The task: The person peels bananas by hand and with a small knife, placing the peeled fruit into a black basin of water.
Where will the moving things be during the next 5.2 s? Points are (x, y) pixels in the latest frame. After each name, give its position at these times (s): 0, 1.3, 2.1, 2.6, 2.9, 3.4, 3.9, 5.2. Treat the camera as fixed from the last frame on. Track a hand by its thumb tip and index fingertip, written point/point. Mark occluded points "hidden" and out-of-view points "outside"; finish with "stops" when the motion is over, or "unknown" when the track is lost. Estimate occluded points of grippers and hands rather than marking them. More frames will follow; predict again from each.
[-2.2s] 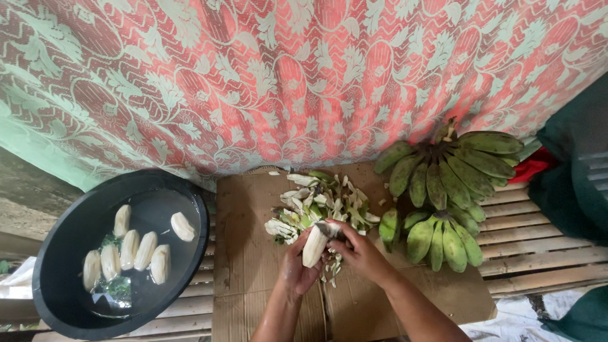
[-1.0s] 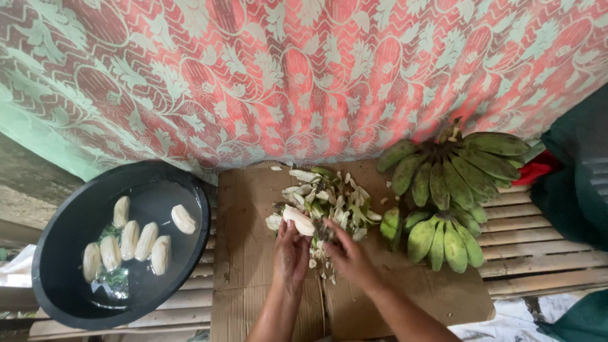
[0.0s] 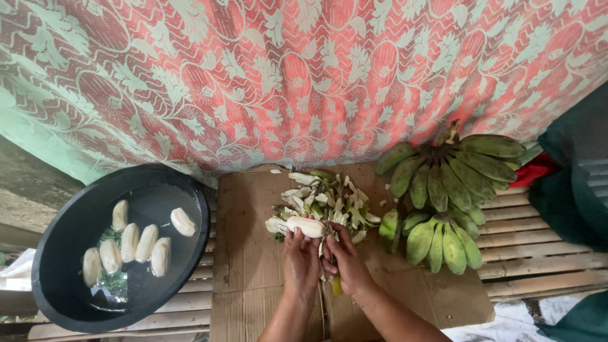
peeled banana: (306, 227) (316, 230) (317, 246) (315, 246) (313, 248) (313, 252) (314, 250) (309, 241)
small yellow-handled knife: (332, 253) (336, 253) (340, 245) (336, 246) (347, 240) (338, 242) (338, 251) (325, 266)
left hand: (296, 230)/(296, 217) (306, 229)/(311, 213) (306, 236)/(317, 227) (304, 235)/(317, 226) (305, 236)/(320, 232) (308, 235)/(322, 236) (309, 236)/(324, 233) (299, 229)/(317, 231)
right hand: (331, 236)/(326, 224) (330, 266)/(327, 223) (335, 250)/(327, 223) (331, 251)/(329, 214) (337, 240)/(329, 219) (331, 252)/(324, 226) (332, 257)/(327, 226) (315, 282)/(315, 233)

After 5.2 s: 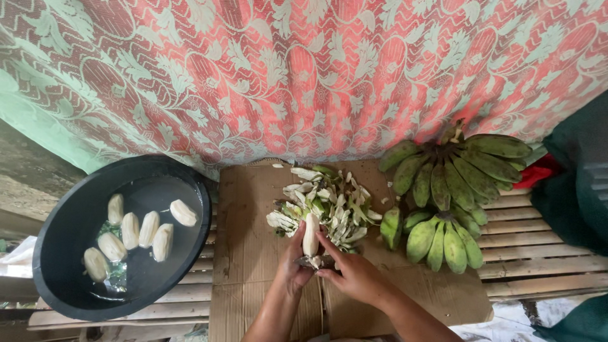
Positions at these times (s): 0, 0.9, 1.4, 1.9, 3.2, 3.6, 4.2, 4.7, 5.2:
peeled banana: (311, 237) (317, 238) (320, 249) (318, 252) (307, 238) (311, 244) stops
small yellow-handled knife: (326, 261) (333, 255) (353, 229) (341, 240) (331, 249) (332, 251) (344, 226) (329, 239) (342, 236)
left hand: (300, 224)/(318, 226) (308, 230)/(323, 227) (310, 233)/(323, 228) (310, 233)/(325, 229) (295, 225)/(317, 224) (300, 228)/(321, 232) (305, 230)/(321, 229) (299, 229)/(318, 228) (300, 230)/(316, 226)
right hand: (315, 277)/(317, 228) (329, 260)/(333, 212) (339, 233)/(346, 201) (335, 242)/(331, 213) (327, 255)/(326, 218) (328, 253)/(333, 211) (335, 234)/(332, 213) (321, 252)/(327, 209) (331, 242)/(343, 202)

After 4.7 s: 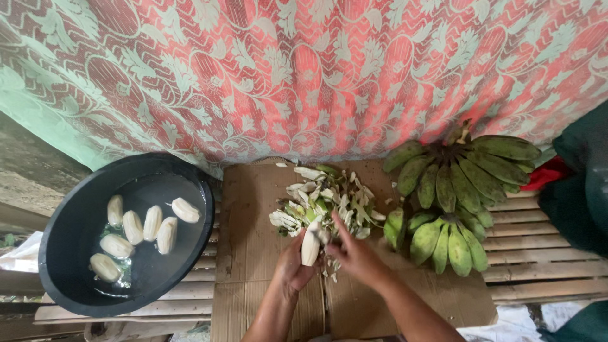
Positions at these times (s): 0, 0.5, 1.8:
small yellow-handled knife: (333, 241) (346, 238) (359, 243)
right hand: (324, 254)/(331, 211) (334, 245)/(347, 204) (355, 223)/(341, 215)

